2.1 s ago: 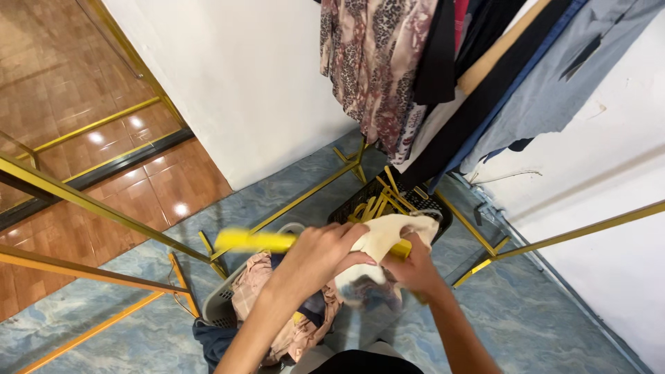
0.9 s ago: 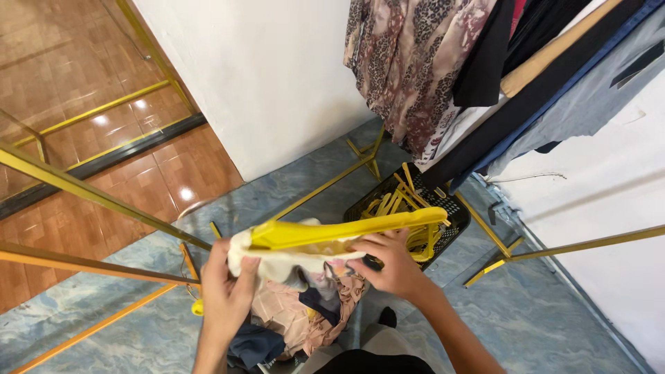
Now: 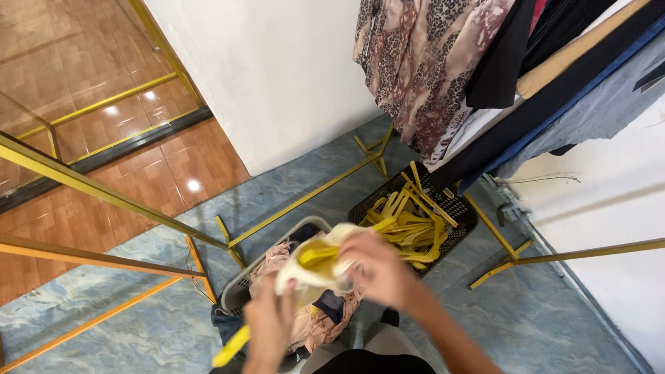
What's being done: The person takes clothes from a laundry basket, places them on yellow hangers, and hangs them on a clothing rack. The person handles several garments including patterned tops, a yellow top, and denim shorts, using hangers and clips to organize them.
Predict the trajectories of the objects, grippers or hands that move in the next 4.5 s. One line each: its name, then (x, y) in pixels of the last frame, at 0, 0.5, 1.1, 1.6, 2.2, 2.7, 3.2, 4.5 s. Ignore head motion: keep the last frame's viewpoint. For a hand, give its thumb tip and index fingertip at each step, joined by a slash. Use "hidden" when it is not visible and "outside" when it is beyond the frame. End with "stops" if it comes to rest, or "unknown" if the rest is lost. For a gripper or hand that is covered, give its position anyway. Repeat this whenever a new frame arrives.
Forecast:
cream sleeveless top with printed figure: (317, 275) (330, 281) (314, 265) (314, 270) (316, 254) (321, 255) (337, 247) (497, 216)
yellow plastic hanger: (312, 257) (327, 251) (322, 244) (306, 236) (299, 226) (293, 228) (326, 233) (501, 177)
left hand: (288, 282)/(282, 278) (306, 275)/(296, 262) (288, 272)/(270, 254) (283, 264)/(271, 256) (272, 261)/(258, 247) (274, 264)/(253, 241) (328, 240)/(314, 233) (463, 198)/(445, 184)
right hand: (346, 272)/(344, 262) (356, 265)/(349, 234) (375, 244)/(372, 224) (381, 230)/(379, 212) (385, 232)/(385, 220) (388, 231)/(389, 215) (366, 235)/(371, 211) (534, 200)/(540, 182)

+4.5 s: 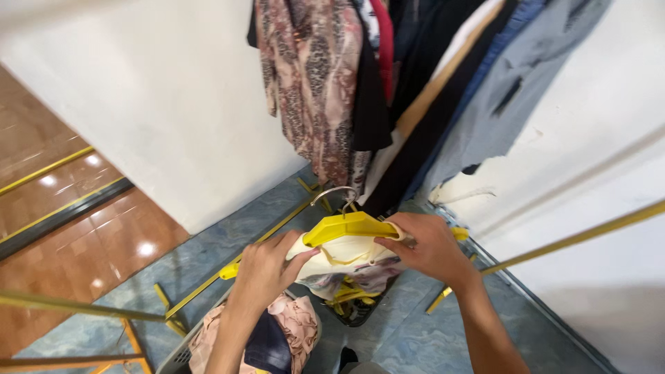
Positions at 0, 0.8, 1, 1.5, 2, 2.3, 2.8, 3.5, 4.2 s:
cream sleeveless top with printed figure: (348, 265) (360, 262) (359, 259) (379, 238) (345, 229) (311, 187) (280, 91) (270, 35) (284, 35)
yellow plastic hanger: (348, 225) (392, 206) (393, 202) (411, 177) (350, 150) (294, 84) outside outside outside
left hand: (315, 253)/(302, 239) (340, 224)/(330, 203) (341, 221)/(331, 203) (311, 201)/(305, 187) (292, 190)/(262, 179) (297, 191)/(295, 186) (278, 163)/(271, 145) (290, 182)/(290, 173) (297, 205)/(298, 199)
right hand: (378, 243)/(383, 225) (446, 250)/(444, 242) (445, 242)/(447, 215) (437, 217)/(437, 211) (391, 201)/(401, 201) (354, 155)/(358, 157) (336, 19)/(350, 27) (326, 13)/outside (276, 61)/(268, 26)

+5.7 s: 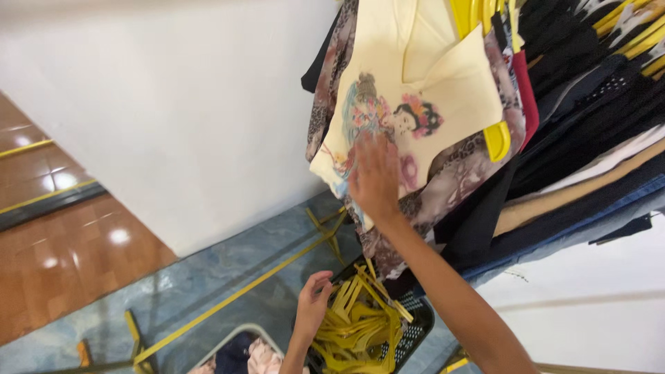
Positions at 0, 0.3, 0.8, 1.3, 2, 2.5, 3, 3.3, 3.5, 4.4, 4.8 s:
navy denim shorts: (235, 354) (235, 354) (235, 354) (235, 354) (235, 354) (235, 354) (245, 359) (239, 362) outside outside outside
left hand: (329, 280)/(329, 271) (317, 302)/(316, 288) (344, 342)/(337, 307) outside outside outside outside outside outside outside outside
right hand: (349, 189)/(350, 167) (327, 283)/(327, 270) (368, 345)/(373, 307) outside outside outside (240, 373)/(245, 364) outside/(242, 373) outside outside outside

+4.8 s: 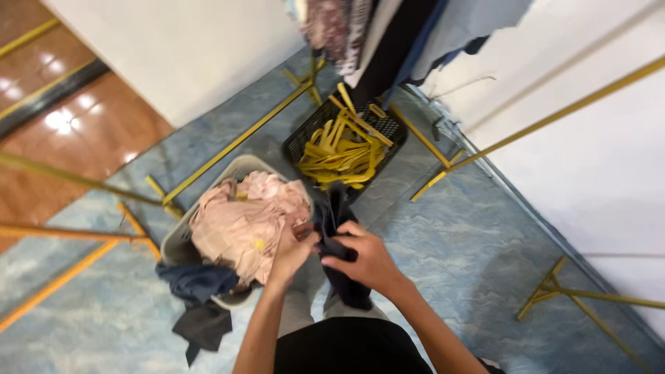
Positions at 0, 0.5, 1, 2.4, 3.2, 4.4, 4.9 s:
navy denim shorts: (339, 244) (344, 196) (333, 164) (346, 155) (340, 124) (337, 146) (299, 235)
metal hanger with white clips: hidden hidden hidden hidden hidden (351, 135) (298, 133)
left hand: (316, 234)/(305, 213) (299, 212)/(307, 204) (301, 187)/(299, 175) (318, 162)/(317, 152) (344, 138)/(344, 127) (335, 175)/(338, 164) (328, 246)/(326, 239)
right hand: (326, 262)/(329, 241) (394, 206)/(401, 200) (370, 178)/(374, 170) (393, 165)/(387, 161) (368, 141)/(371, 138) (368, 143)/(367, 140) (323, 144)/(318, 137)

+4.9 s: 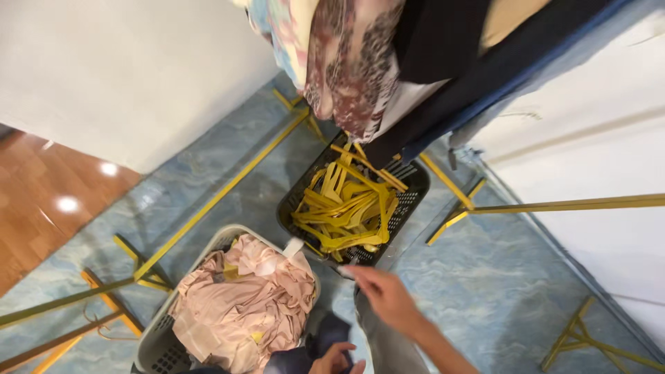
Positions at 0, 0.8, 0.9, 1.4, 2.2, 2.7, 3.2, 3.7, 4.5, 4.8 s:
navy denim shorts: (317, 348) (321, 317) (339, 317) (472, 316) (521, 328) (544, 342) (519, 319) (394, 296) (338, 296) (267, 268)
metal hanger with white clips: (320, 260) (400, 347) (437, 342) (554, 267) (539, 251) (561, 250) (544, 213) (547, 268) (344, 225) (304, 229)
left hand: (355, 361)/(351, 348) (395, 322)/(394, 315) (422, 336)/(419, 318) (497, 344)/(514, 313) (531, 274)/(512, 263) (534, 281)/(531, 249) (490, 277)/(487, 247) (413, 280)/(399, 254) (170, 278)/(145, 246) (122, 264)/(107, 237)
right hand: (356, 280)/(348, 266) (395, 369)/(402, 327) (412, 361)/(409, 314) (573, 258)/(525, 248) (552, 248)/(535, 236) (555, 273)/(524, 242) (492, 307)/(509, 305) (353, 241)/(328, 206) (399, 229)/(388, 212) (456, 259)/(413, 249)

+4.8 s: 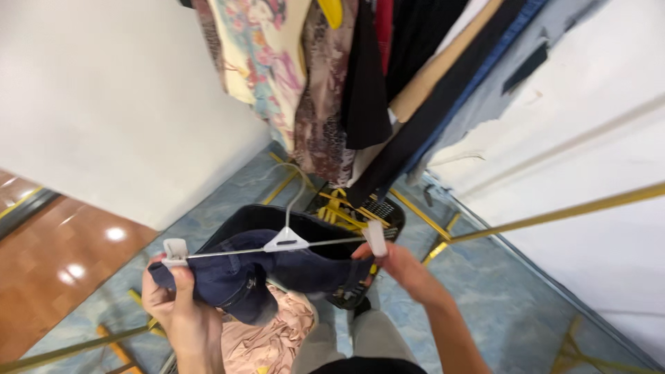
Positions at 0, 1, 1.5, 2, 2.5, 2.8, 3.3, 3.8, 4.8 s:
navy denim shorts: (265, 268) (439, 322) outside (453, 322) outside outside outside outside (527, 267)
metal hanger with white clips: (286, 242) (376, 337) (393, 371) (409, 328) (420, 340) (427, 351) outside (454, 368) (487, 215)
left hand: (183, 269)/(172, 257) (362, 347)/(357, 316) (402, 356)/(401, 326) (418, 335)/(416, 305) (419, 349)/(419, 313) (430, 363)/(427, 324) (449, 357)/(447, 340) (483, 338)/(477, 317) (462, 274)/(455, 256)
right hand: (386, 252)/(363, 252) (401, 352)/(394, 339) outside/(451, 352) (478, 330)/(469, 302) (475, 353)/(466, 340) (472, 356)/(465, 340) (487, 362)/(485, 348) (513, 341)/(503, 331) (487, 324)/(493, 289)

